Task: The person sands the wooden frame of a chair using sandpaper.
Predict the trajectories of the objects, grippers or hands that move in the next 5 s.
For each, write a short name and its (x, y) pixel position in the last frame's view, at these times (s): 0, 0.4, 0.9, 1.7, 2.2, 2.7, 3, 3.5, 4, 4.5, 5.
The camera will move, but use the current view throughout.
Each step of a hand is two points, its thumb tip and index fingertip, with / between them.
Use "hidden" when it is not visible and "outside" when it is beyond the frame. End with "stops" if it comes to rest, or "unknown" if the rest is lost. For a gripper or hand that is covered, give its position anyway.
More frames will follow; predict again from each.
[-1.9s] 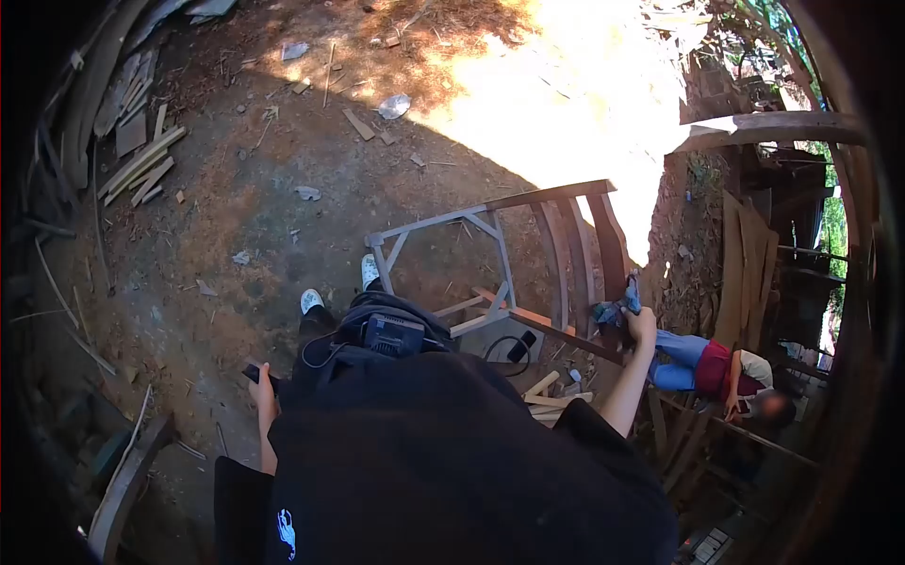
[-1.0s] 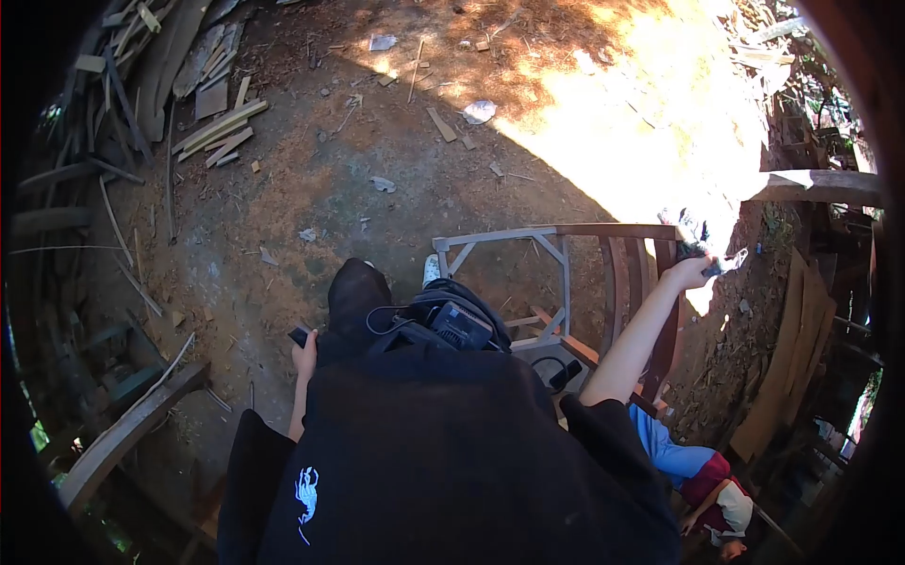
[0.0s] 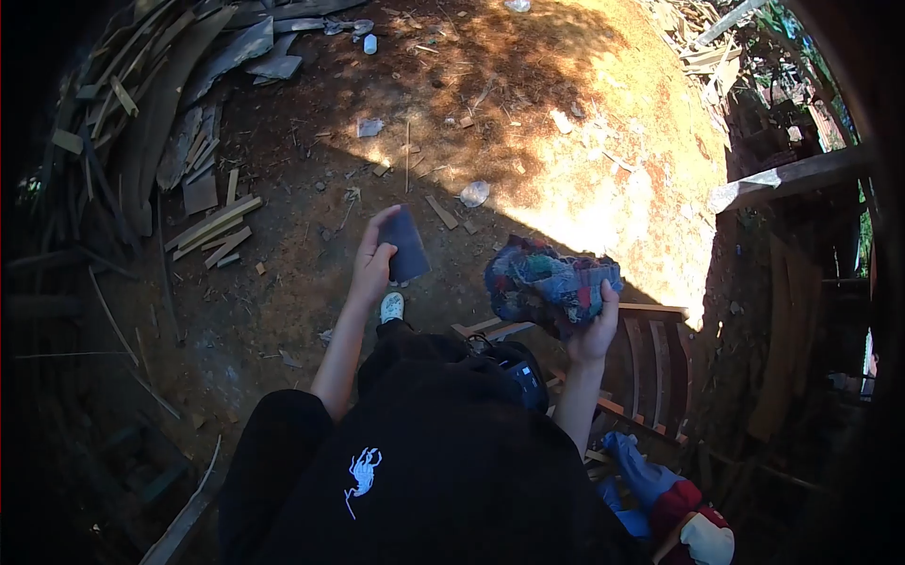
blue multicolored rag: (552, 285) (544, 292) (565, 269) (633, 414) (609, 482) (595, 411) (635, 314) (640, 301) (641, 380) (641, 381) (638, 340)
dark folded sandpaper: (403, 244) (497, 248) (541, 231) (634, 446) (650, 457) (716, 322) (696, 327) (697, 321) (695, 324) (696, 324) (695, 314)
left hand: (396, 247)/(397, 210) (519, 296)/(511, 272) (548, 274)/(545, 264) (615, 463)/(631, 460) (628, 476)/(638, 481) (703, 327)/(707, 333) (691, 329)/(687, 330) (696, 324)/(691, 320) (698, 324)/(687, 321) (697, 323)/(687, 319) (695, 313)/(690, 309)
right hand: (610, 281)/(584, 264) (555, 288)/(541, 276) (591, 307)/(585, 296) (615, 427)/(621, 417) (613, 496)/(617, 495) (607, 414)/(605, 412) (655, 294)/(657, 294) (655, 283)/(658, 284) (654, 366)/(651, 370) (651, 360)/(650, 367) (647, 327)/(647, 337)

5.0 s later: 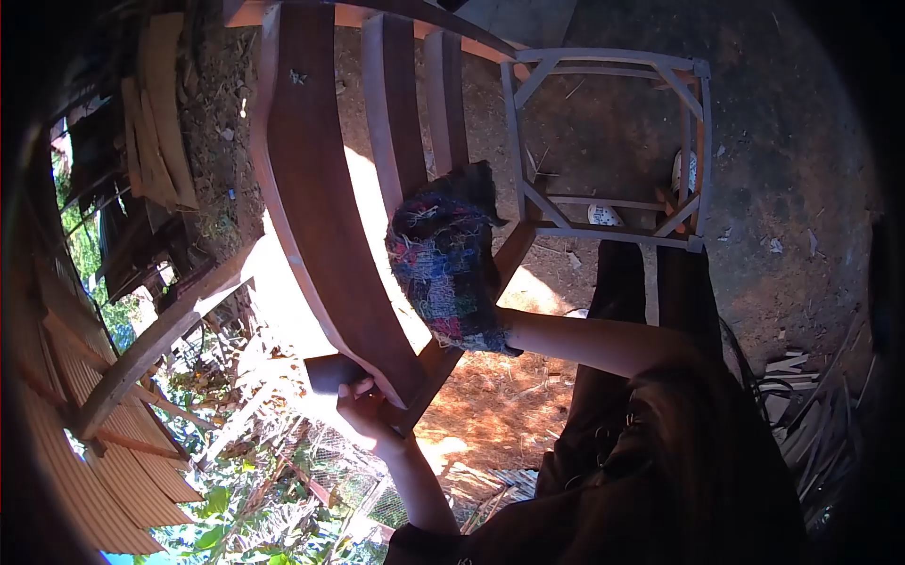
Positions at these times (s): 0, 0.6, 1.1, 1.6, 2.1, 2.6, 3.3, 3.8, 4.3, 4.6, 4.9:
blue multicolored rag: (447, 261) (487, 118) (473, 119) (476, 265) (452, 102) (466, 164) (494, 275) (528, 258) (405, 229) (382, 140) (407, 272)
left hand: (341, 392)/(345, 375) (334, 386)/(348, 375) (347, 394)/(342, 378) (343, 399)/(350, 378) (343, 393)/(340, 372) (336, 392)/(358, 381) (358, 398)/(335, 376) (360, 405)/(343, 379) (339, 392)/(352, 371) (335, 386)/(348, 363) (342, 391)/(352, 372)
right hand: (433, 301)/(424, 272) (416, 141)/(423, 107) (422, 150)/(425, 108) (457, 269)/(444, 238) (426, 106)/(413, 76) (444, 181)/(428, 171) (503, 262)/(518, 239) (516, 235)/(508, 235) (412, 308)/(399, 288) (367, 119)/(359, 98) (434, 335)/(421, 328)

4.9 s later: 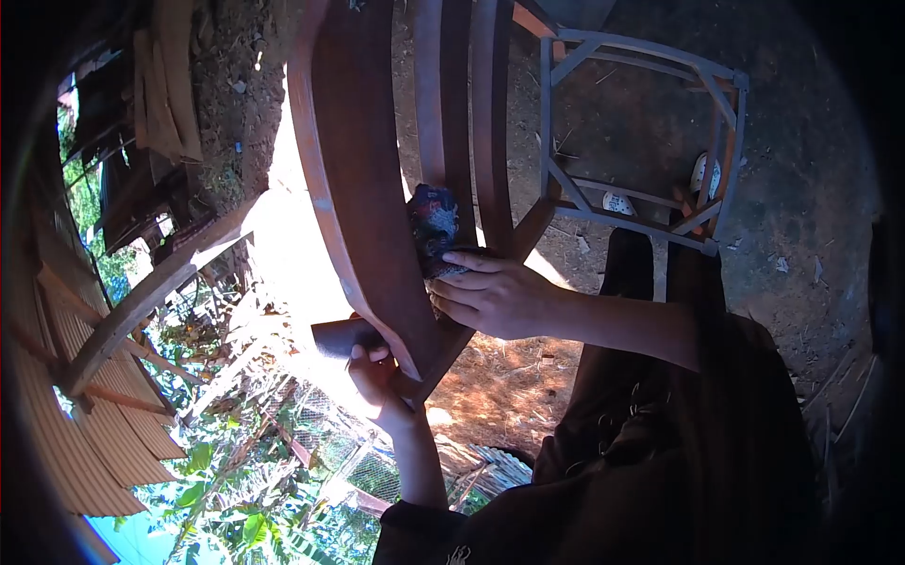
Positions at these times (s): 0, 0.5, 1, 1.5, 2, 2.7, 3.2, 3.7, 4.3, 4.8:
blue multicolored rag: (436, 233) (433, 66) (436, 60) (622, 76) outside outside (532, 216) (748, 149) (713, 54) (721, 159)
dark folded sandpaper: (341, 339) (343, 339) (343, 339) (345, 337) (342, 338) (342, 340) (333, 343) (332, 342) (314, 388) (319, 392)
left hand: (353, 355)/(364, 335) (354, 349)/(376, 349) (347, 352)/(372, 353) (349, 351)/(373, 353) (351, 346)/(366, 345) (351, 350)/(372, 341) (376, 366)/(355, 349) (374, 359)/(358, 330) (337, 381)/(342, 370) (342, 389)/(350, 378)
right hand: (458, 303)/(444, 294) (429, 134)/(421, 114) (403, 56)/(398, 45) (631, 71)/(631, 66) (496, 18)/outside (501, 48)/outside (556, 224)/(540, 215) (764, 142)/(756, 142) (738, 104)/(726, 92) (740, 152)/(727, 143)

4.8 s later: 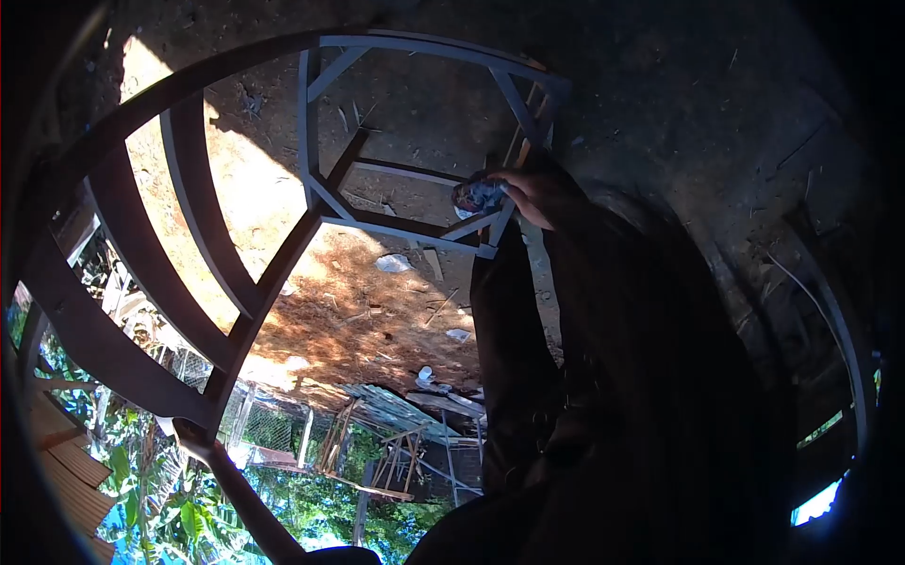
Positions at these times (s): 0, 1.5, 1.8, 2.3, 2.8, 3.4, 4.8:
blue multicolored rag: (478, 194) (354, 55) (394, 41) (369, 103) (363, 154) (364, 219) (416, 213)
left hand: (180, 418)/(183, 407) (192, 442)/(193, 431) (195, 442)/(198, 432) (192, 432)/(190, 422) (190, 436)/(183, 420) (191, 431)/(182, 412) (176, 423)/(180, 407)
right hand: (510, 185)/(494, 174) (368, 52)/(365, 31) (420, 61)/(416, 37) (356, 96)/(358, 97) (349, 146)/(354, 140) (382, 228)/(374, 226) (427, 236)/(413, 229)

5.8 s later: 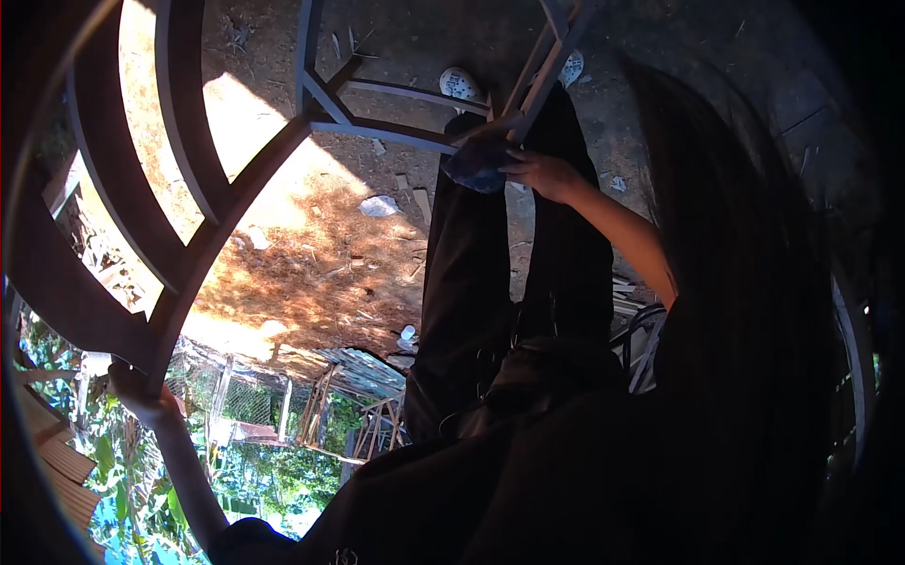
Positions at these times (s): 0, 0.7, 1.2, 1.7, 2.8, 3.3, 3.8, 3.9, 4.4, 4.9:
blue multicolored rag: (478, 160) (541, 39) outside (366, 147) outside outside outside outside outside outside
dark folded sandpaper: (98, 364) (104, 364) (104, 362) (105, 363) (304, 279) (290, 49) (298, 73) (300, 76) (298, 13) (287, 60)
left hand: (122, 372)/(121, 344) (121, 369)/(122, 333) (127, 356)/(126, 333) (127, 360)/(126, 337) (328, 268)/(275, 311) (297, 39)/(280, 62) (289, 59)/(288, 77) (288, 64)/(290, 78) (306, 9)/(291, 29) (296, 56)/(293, 70)
right hand: (528, 162)/(503, 166) (575, 68)/(563, 40) outside (395, 139)/(398, 132) (594, 7)/outside outside outside outside outside outside

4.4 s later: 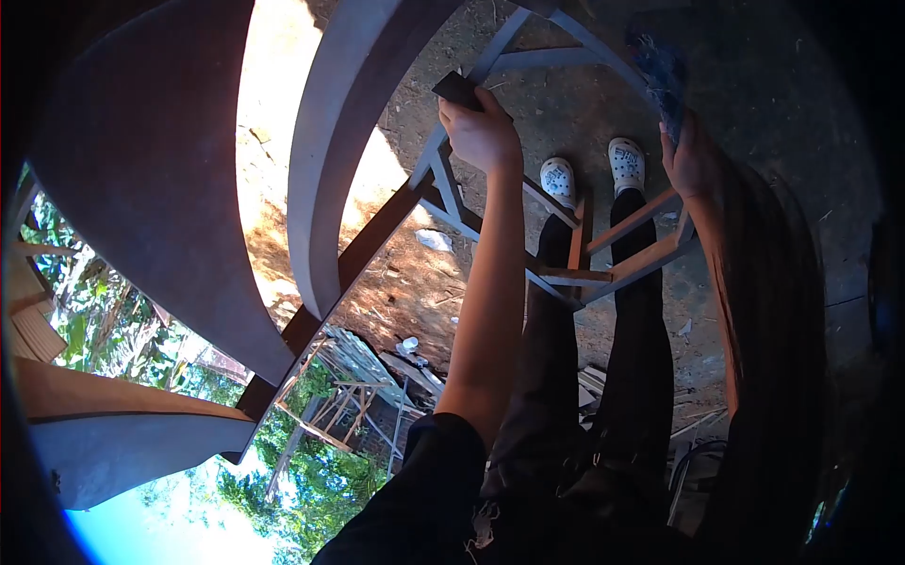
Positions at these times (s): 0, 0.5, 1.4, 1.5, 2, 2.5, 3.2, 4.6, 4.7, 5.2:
blue multicolored rag: (660, 82) (661, 82) (725, 175) (711, 241) (691, 376) (795, 403) hidden hidden hidden hidden
dark folded sandpaper: (460, 93) (424, 135) (629, 313) (633, 329) (621, 395) (690, 408) (764, 418) (851, 346) (858, 345) hidden
left hand: (471, 96)/(444, 107) (436, 137)/(427, 149) (627, 333)/(611, 300) (625, 349)/(617, 309) (609, 403)/(588, 381) (654, 441)/(648, 437) (659, 471)/(652, 473) (704, 408)/(699, 417) (719, 400)/(714, 407) (681, 301)/(677, 302)
right hand: (663, 124)/(677, 105) (663, 123)/(682, 106) (721, 164)/(721, 121) (715, 226)/(708, 179) (640, 404)/(645, 383) (747, 432)/(757, 415) (768, 427)/(769, 417) (862, 348)/(859, 342) (867, 350)/(865, 345) (852, 270)/(852, 259)

